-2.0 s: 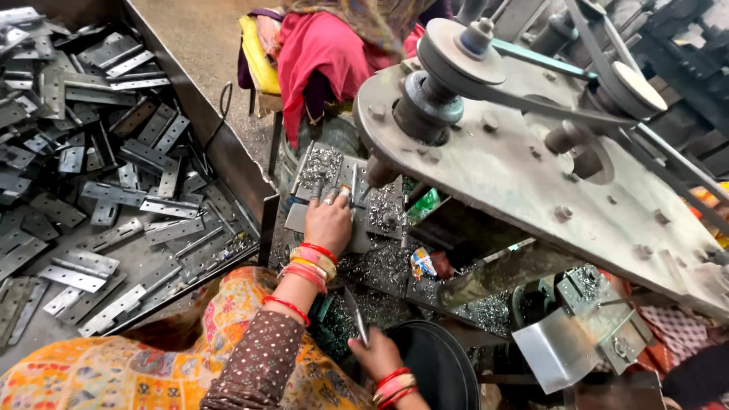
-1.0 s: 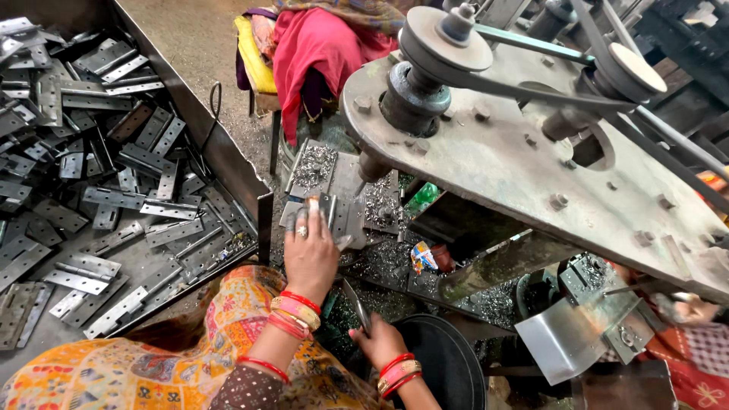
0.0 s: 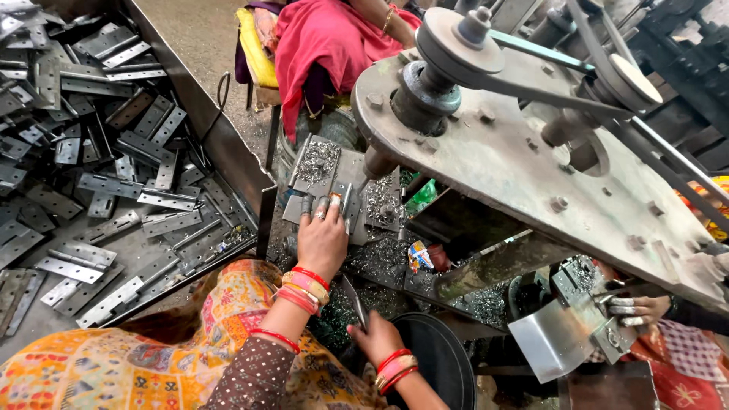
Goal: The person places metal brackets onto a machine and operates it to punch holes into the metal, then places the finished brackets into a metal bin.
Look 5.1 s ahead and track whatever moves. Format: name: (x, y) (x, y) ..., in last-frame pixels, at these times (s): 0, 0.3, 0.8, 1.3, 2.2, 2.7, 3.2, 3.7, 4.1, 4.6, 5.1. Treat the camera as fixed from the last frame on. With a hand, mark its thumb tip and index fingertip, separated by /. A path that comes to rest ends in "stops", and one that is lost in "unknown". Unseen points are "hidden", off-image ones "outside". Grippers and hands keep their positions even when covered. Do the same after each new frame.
metal machine lever handle: (355, 305) (347, 314) (345, 328) (356, 312) (351, 328) (353, 319) (354, 309) (356, 299) (358, 306) (354, 315) (353, 322)
steel hinge bracket: (344, 205) (344, 198) (346, 197) (351, 191) (352, 174) (352, 174) (352, 174) (352, 174) (352, 174) (352, 164) (351, 167)
steel hinge bracket: hidden hidden hidden hidden hidden outside (27, 244) (317, 205) (349, 219) (347, 201) (345, 203)
left hand: (341, 226)/(336, 216) (340, 225)/(337, 214) (343, 245)/(339, 228) (343, 220)/(341, 215) (321, 212)/(319, 200) outside (27, 237)/(6, 232) (315, 215)/(305, 191) (343, 243)/(334, 224) (342, 216)/(336, 201) (342, 225)/(335, 214)
right hand: (349, 328)/(367, 327) (341, 336)/(353, 333) (340, 340)/(353, 336) (352, 335)/(367, 334) (346, 335)/(358, 329) unknown

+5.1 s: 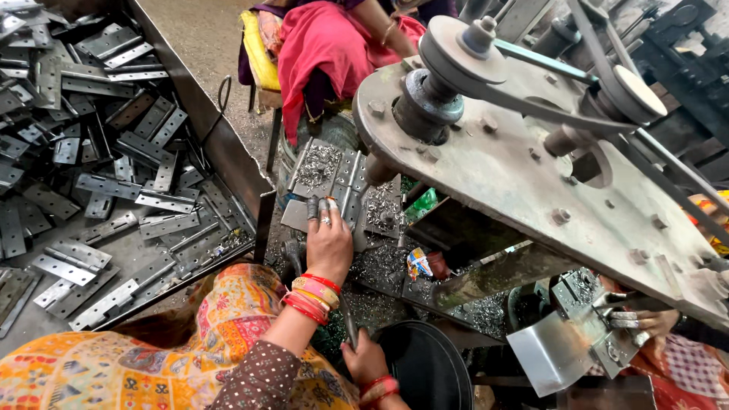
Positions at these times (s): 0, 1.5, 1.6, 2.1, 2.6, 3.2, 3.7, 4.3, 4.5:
metal machine lever handle: (351, 326) (347, 324) (352, 320) (350, 319) (357, 304) (356, 309) (354, 312) (355, 303) (346, 321)
steel hinge bracket: (345, 206) (350, 188) (349, 192) (351, 176) (352, 246) (333, 219) (347, 206) (348, 204) (344, 200)
left hand: (342, 228)/(335, 217) (342, 216)/(340, 207) (341, 216)/(340, 206) (342, 206)/(341, 204) (343, 263)/(342, 247) (338, 242)/(329, 215) (343, 220)/(339, 205) (342, 222)/(341, 213) (339, 213)/(334, 203)

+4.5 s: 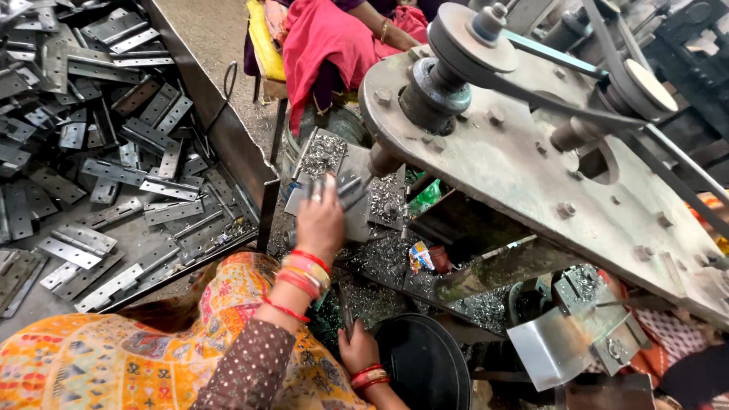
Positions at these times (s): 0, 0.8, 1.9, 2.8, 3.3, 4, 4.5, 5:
metal machine lever handle: (345, 313) (355, 304) (354, 303) (350, 306) (344, 314) (347, 313) (363, 283) (368, 300)
steel hinge bracket: (345, 191) (349, 198) (353, 179) (350, 176) (353, 179) (354, 168) stops
steel hinge bracket: (77, 245) (77, 245) (77, 245) (77, 245) (77, 245) (77, 245) (77, 245) (60, 246)
left hand: (340, 205)/(335, 194) (346, 220)/(338, 210) (347, 204)/(345, 202) (342, 205)/(341, 201) (342, 206)/(342, 205) (345, 201)/(345, 204) (194, 210)/(179, 198) (86, 239)/(59, 237)
right hand: (341, 327)/(354, 327) (347, 328)/(369, 323) (347, 332)/(365, 334) (342, 324)/(354, 325) (339, 328)/(352, 326) (342, 332)/(354, 331) (356, 306)/(368, 307) (343, 313)/(357, 311)

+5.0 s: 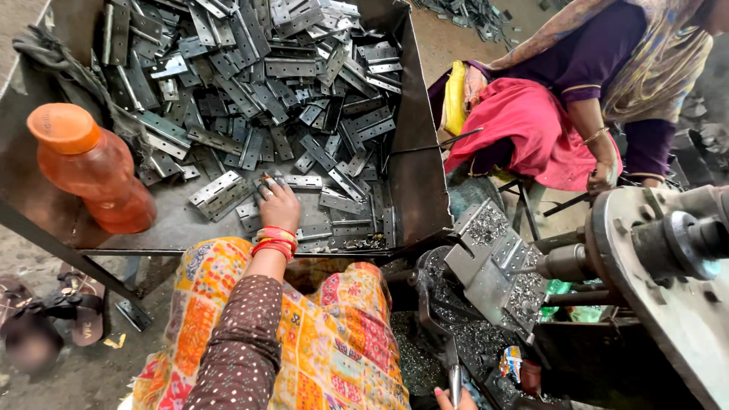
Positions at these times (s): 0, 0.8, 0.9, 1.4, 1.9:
metal machine lever handle: (454, 379) (442, 385) (440, 381) (447, 378) (428, 386)
steel hinge bracket: (271, 188) (481, 282) (477, 284) (492, 292) (498, 276)
left hand: (290, 192)/(278, 183) (466, 319)/(483, 302) (468, 321)/(476, 294) (480, 310)/(484, 293) (484, 296)/(487, 283)
right hand: (425, 374)/(437, 382) (426, 398)/(440, 406) (426, 397)/(440, 407) (431, 392)/(448, 403) (417, 393)/(426, 402)

